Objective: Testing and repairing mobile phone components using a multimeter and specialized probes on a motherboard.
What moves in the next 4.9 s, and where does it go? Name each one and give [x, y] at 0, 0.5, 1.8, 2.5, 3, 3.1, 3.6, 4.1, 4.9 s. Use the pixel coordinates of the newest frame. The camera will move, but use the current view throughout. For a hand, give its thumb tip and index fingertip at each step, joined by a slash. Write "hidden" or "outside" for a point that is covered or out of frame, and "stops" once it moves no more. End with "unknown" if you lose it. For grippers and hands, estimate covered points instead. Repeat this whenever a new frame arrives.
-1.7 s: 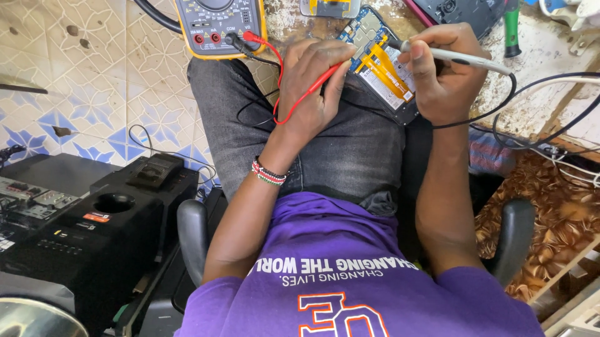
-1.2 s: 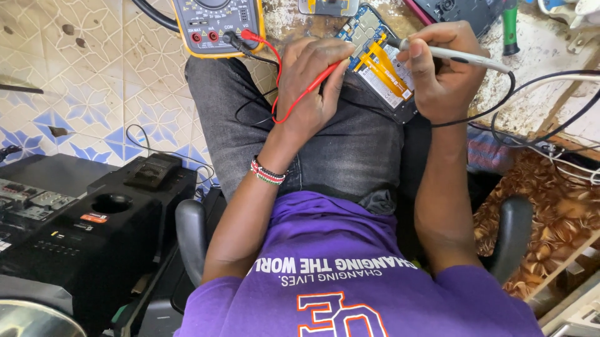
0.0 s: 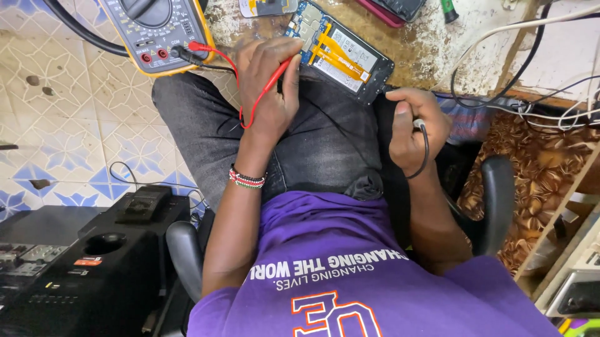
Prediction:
grey multimeter probe: [418, 124] [406, 124] [398, 109] [396, 107] [395, 108] [395, 109] [394, 108] [388, 115] [389, 155]
right hand: [403, 102]/[390, 94] [385, 94]/[378, 84] [383, 95]/[391, 86] [388, 100]/[391, 85] [385, 96]/[390, 87] [384, 94]/[391, 86] [387, 98]/[390, 86] [381, 103]/[387, 98] [371, 139]/[358, 139]

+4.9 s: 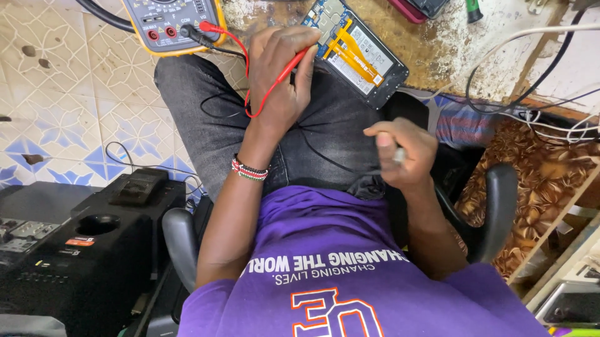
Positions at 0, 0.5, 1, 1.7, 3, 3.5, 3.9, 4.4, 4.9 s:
grey multimeter probe: [398, 155] [417, 30] [415, 32] [413, 31] stops
right hand: [383, 137]/[367, 136] [388, 22]/[379, 13] [387, 22]/[374, 23] [386, 22]/[374, 21] stops

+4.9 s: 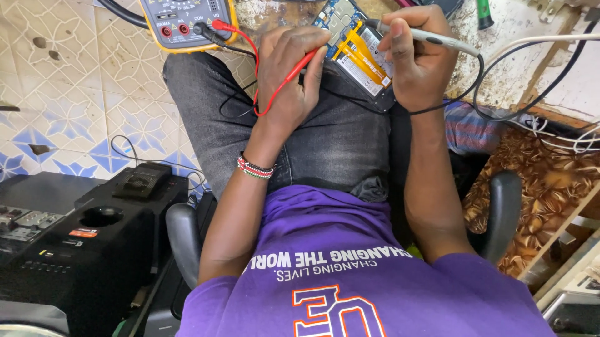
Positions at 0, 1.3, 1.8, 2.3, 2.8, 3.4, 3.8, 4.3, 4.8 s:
grey multimeter probe: [424, 35] [422, 39] [430, 47] [342, 200] [332, 178] stops
red multimeter probe: [303, 64] [301, 66] [302, 64] [308, 68] [323, 68] [316, 58] [313, 61] [316, 63] [322, 63]
black charging cable: hidden hidden hidden hidden hidden hidden hidden [413, 114] [429, 107]
left hand: [324, 49]/[329, 37] [323, 51]/[328, 40] [325, 49]/[331, 39] [338, 51]/[339, 40] [349, 52]/[350, 42] [342, 40]/[348, 31] [339, 44]/[344, 35] [341, 47]/[346, 36] [347, 47]/[350, 37]
right hand: [399, 24]/[388, 21] [398, 28]/[386, 28] [409, 32]/[394, 30] [371, 193]/[343, 178] [431, 99]/[430, 122] [419, 70]/[427, 76] [434, 95]/[435, 101] [426, 129]/[416, 122] [424, 115]/[420, 124]

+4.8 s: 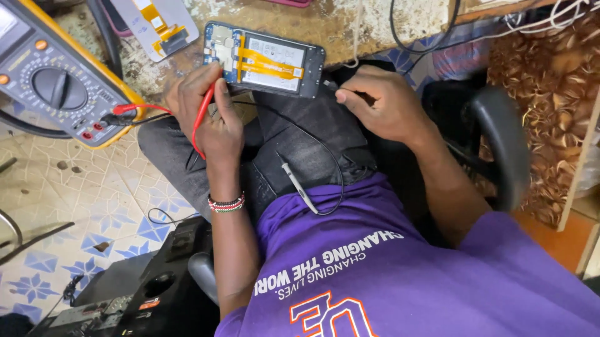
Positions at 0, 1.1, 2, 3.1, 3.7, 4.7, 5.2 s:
grey multimeter probe: [298, 185] [298, 185] [298, 185] [305, 170] [280, 71] stops
black charging cable: [334, 87] [329, 79] [326, 73] [313, 83] hidden hidden hidden
right hand: [339, 94]/[346, 101] [333, 84]/[358, 95] [321, 78]/[329, 68] [286, 179]/[288, 177] [254, 79]/[251, 59] [250, 74]/[250, 58] [250, 73]/[250, 57]

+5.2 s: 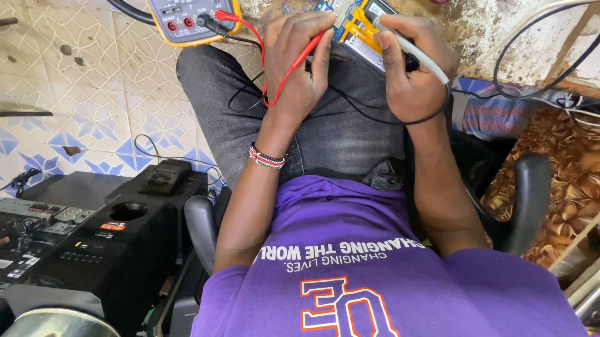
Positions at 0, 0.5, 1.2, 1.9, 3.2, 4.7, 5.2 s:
grey multimeter probe: [407, 45] [408, 45] [408, 44] [405, 44] [441, 100] [450, 99] [495, 98]
right hand: [385, 36]/[385, 21] [386, 36]/[385, 21] [386, 39]/[386, 16] [384, 37]/[383, 16] [425, 72]/[432, 67] [434, 70]/[436, 67] [550, 121]/[491, 59]

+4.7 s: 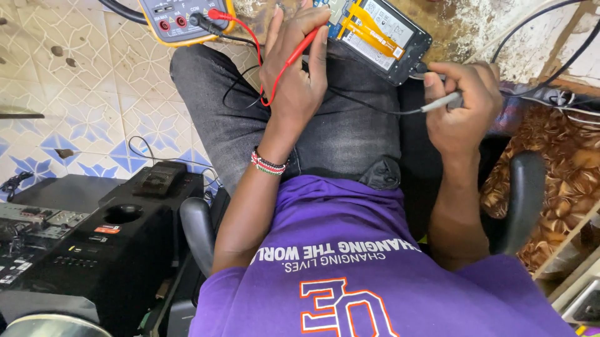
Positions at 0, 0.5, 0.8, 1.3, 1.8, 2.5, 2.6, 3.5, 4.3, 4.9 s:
grey multimeter probe: [444, 100] [489, 99] [524, 105] [414, 36] [409, 38] stops
right hand: [429, 71]/[430, 68] [542, 122]/[484, 60] [537, 131]/[547, 75] [396, 28]/[391, 10] [388, 31]/[384, 11] stops

